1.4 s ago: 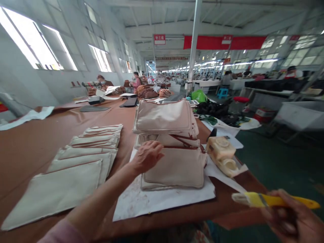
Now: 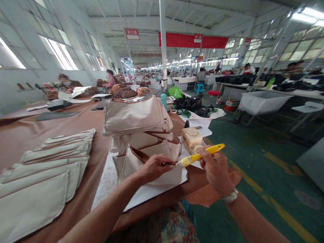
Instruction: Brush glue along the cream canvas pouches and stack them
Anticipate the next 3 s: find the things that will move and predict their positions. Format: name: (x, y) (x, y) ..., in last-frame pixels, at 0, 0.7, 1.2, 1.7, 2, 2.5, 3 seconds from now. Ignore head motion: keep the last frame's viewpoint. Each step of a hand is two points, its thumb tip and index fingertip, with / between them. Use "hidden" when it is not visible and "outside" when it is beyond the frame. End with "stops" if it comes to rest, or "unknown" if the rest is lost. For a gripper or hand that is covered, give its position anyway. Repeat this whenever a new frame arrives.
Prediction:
yellow glue brush: (200, 155) (206, 167) (204, 183) (209, 153) (210, 145) (208, 152) (214, 158)
cream canvas pouch: (151, 171) (150, 178) (149, 181) (167, 199) (144, 204) (147, 204) (149, 208)
left hand: (175, 168)/(177, 167) (174, 186)/(174, 189) (173, 192)/(167, 199) (170, 206)/(170, 213) (122, 174)/(124, 182) (166, 169)/(162, 167) (168, 176)/(169, 177)
right hand: (201, 149)/(201, 155) (207, 162)/(205, 165) (201, 178)/(200, 181) unknown

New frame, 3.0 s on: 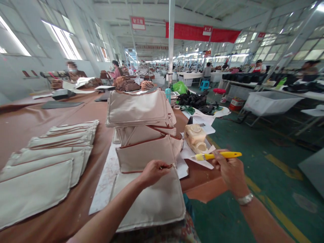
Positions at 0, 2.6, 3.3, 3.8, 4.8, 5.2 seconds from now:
yellow glue brush: (218, 156) (225, 175) (227, 176) (219, 168) (209, 148) (212, 152)
cream canvas pouch: (149, 199) (10, 210) stops
cream canvas pouch: (144, 154) (144, 154) (146, 159) (146, 160) (159, 185) (160, 194)
left hand: (169, 170)/(170, 171) (159, 144)/(157, 142) (159, 149)/(157, 150) (160, 142)/(160, 140) (167, 164)/(170, 166) (170, 175)/(169, 177)
right hand: (215, 153)/(213, 154) (225, 168)/(225, 173) (228, 170)/(228, 173) (222, 163)/(226, 172) (202, 144)/(200, 149) (209, 147)/(206, 150)

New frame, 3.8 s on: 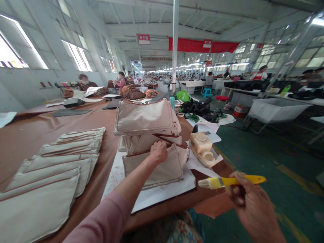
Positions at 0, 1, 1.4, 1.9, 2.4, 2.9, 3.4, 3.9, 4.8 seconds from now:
yellow glue brush: (231, 181) (219, 159) (223, 163) (227, 175) (265, 161) (214, 153) (224, 158) (214, 173) (212, 189)
cream canvas pouch: (153, 169) (169, 197) (170, 207) (167, 213) (193, 221) (147, 208) (151, 213) (158, 218) (163, 234)
left hand: (166, 151)/(166, 148) (176, 175)/(178, 176) (179, 187)/(179, 188) (183, 206)/(176, 204) (204, 161)/(189, 170) (154, 167)/(151, 164) (164, 173)/(161, 174) (173, 188)/(172, 188) (185, 215)/(187, 214)
right hand: (234, 175)/(239, 186) (212, 155)/(210, 159) (219, 157)/(216, 161) (222, 171)/(220, 176) (258, 156)/(254, 159) (209, 150)/(212, 154) (220, 159)/(220, 158) (213, 167)/(213, 169) (212, 182)/(211, 185)

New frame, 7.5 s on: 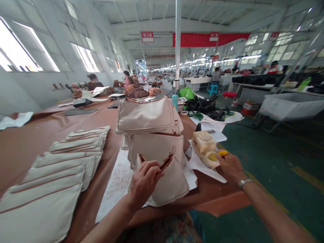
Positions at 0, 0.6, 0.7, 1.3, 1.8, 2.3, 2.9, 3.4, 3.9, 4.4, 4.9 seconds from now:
yellow glue brush: (220, 155) (226, 157) (224, 160) (229, 165) (236, 190) (222, 185) (213, 193) (218, 192) (223, 191) (227, 191) (210, 165)
cream canvas pouch: (166, 181) (167, 198) (167, 200) (162, 207) (167, 204) (168, 207) (167, 217) (177, 229) (140, 205) (150, 195) (158, 219)
left hand: (162, 172)/(160, 173) (163, 181)/(161, 185) (162, 182)/(161, 188) (157, 192)/(159, 196) (174, 183)/(179, 178) (174, 187)/(178, 187) (178, 208)/(177, 207) (189, 210)/(185, 205) (124, 190)/(135, 191) (157, 158)/(153, 163) (172, 181)/(173, 184)
right hand: (216, 154)/(216, 155) (221, 157)/(220, 157) (222, 159)/(220, 159) (227, 165)/(226, 164) (236, 185)/(232, 184) (217, 178)/(215, 180) (215, 178)/(214, 183) unknown

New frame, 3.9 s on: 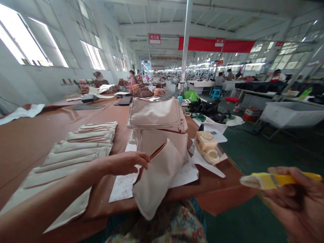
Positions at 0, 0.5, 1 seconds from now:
yellow glue brush: (222, 174) (226, 174) (213, 152)
cream canvas pouch: (158, 177) (158, 181) (171, 190)
left hand: (141, 169)/(149, 171) (163, 151)/(160, 155) (180, 166)/(180, 169)

